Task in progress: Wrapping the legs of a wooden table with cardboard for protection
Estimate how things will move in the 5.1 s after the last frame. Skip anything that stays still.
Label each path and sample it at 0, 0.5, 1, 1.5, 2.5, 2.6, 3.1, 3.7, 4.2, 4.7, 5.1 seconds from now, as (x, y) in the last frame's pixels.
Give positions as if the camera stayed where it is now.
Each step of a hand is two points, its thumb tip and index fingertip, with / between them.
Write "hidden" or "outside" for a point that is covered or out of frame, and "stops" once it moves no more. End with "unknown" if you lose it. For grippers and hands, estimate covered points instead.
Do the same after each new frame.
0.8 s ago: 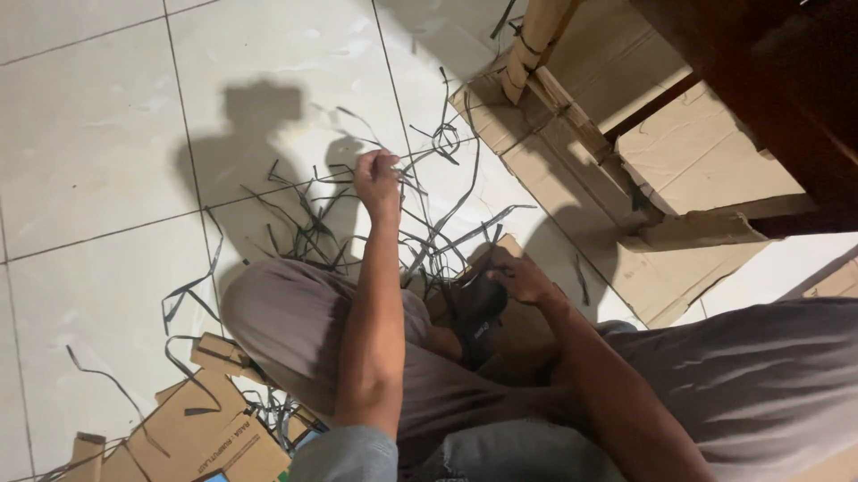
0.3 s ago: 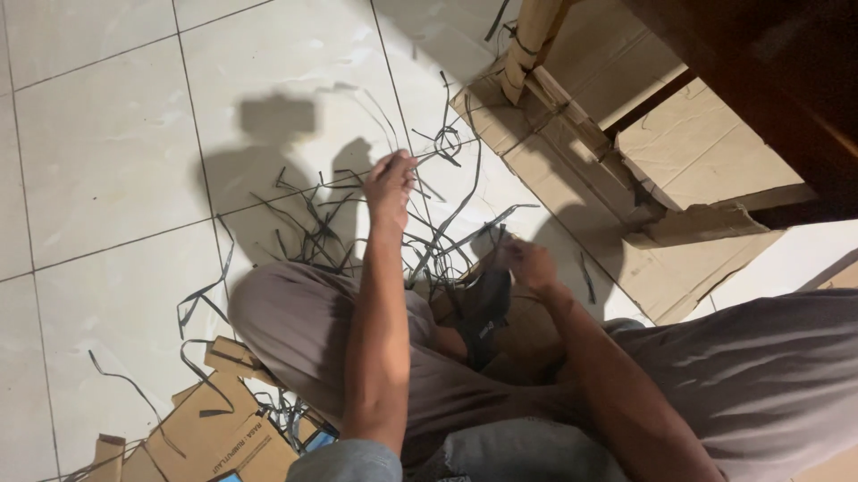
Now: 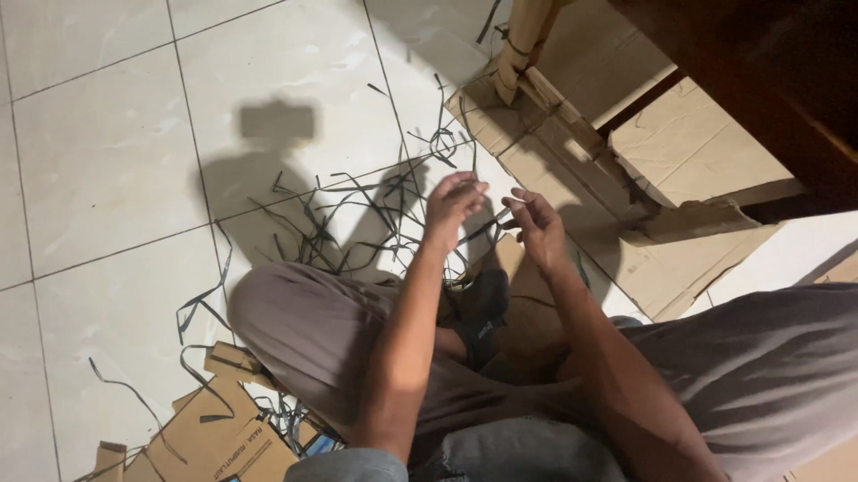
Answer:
thin black tie strip: (475, 163) (529, 204) (613, 259) (658, 231) hidden hidden hidden (691, 208) (735, 194) (737, 195) (712, 170)
folded brown cardboard strip: (686, 221) (686, 221) (686, 221) (674, 200) (715, 168) (715, 167) (708, 169) (707, 181) (692, 196) (703, 194) (720, 187)
left hand: (485, 184)/(472, 174) (525, 189)/(519, 188) (605, 178)/(599, 168) (673, 203)/(680, 178) (704, 154)/(704, 149) (706, 152)/(710, 142) (738, 196)/(720, 151) (713, 152)/(726, 149) (684, 171)/(688, 161) (687, 173)/(700, 166) (698, 161)/(713, 165)
right hand: (513, 205)/(513, 192) (538, 210)/(540, 219) (633, 248)/(635, 257) (643, 220)/(681, 211) (668, 166)/(712, 179) (673, 171)/(713, 180) (684, 174)/(700, 180) (683, 219)/(685, 216) (776, 188)/(787, 184) (747, 191)/(744, 191) (754, 188)/(743, 193)

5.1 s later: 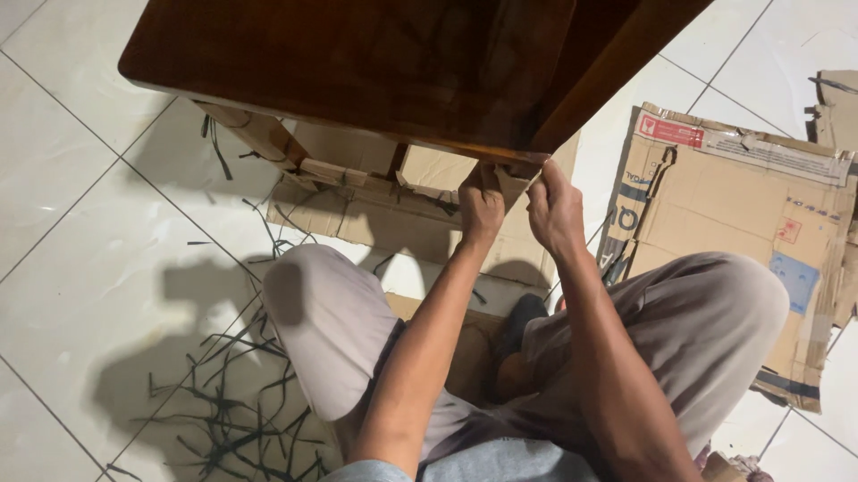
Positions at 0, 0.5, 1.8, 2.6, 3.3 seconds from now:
thin black tie strip: (505, 167) (455, 161) (480, 196) (502, 205) (504, 210)
left hand: (488, 166)/(505, 160) (483, 168)/(488, 165) (486, 201)/(490, 197) (500, 201)/(499, 200) (501, 210)/(497, 207)
right hand: (533, 180)/(529, 188) (498, 202)/(525, 192) (484, 192)/(514, 186) (500, 216)/(500, 213) (519, 215)/(511, 219)

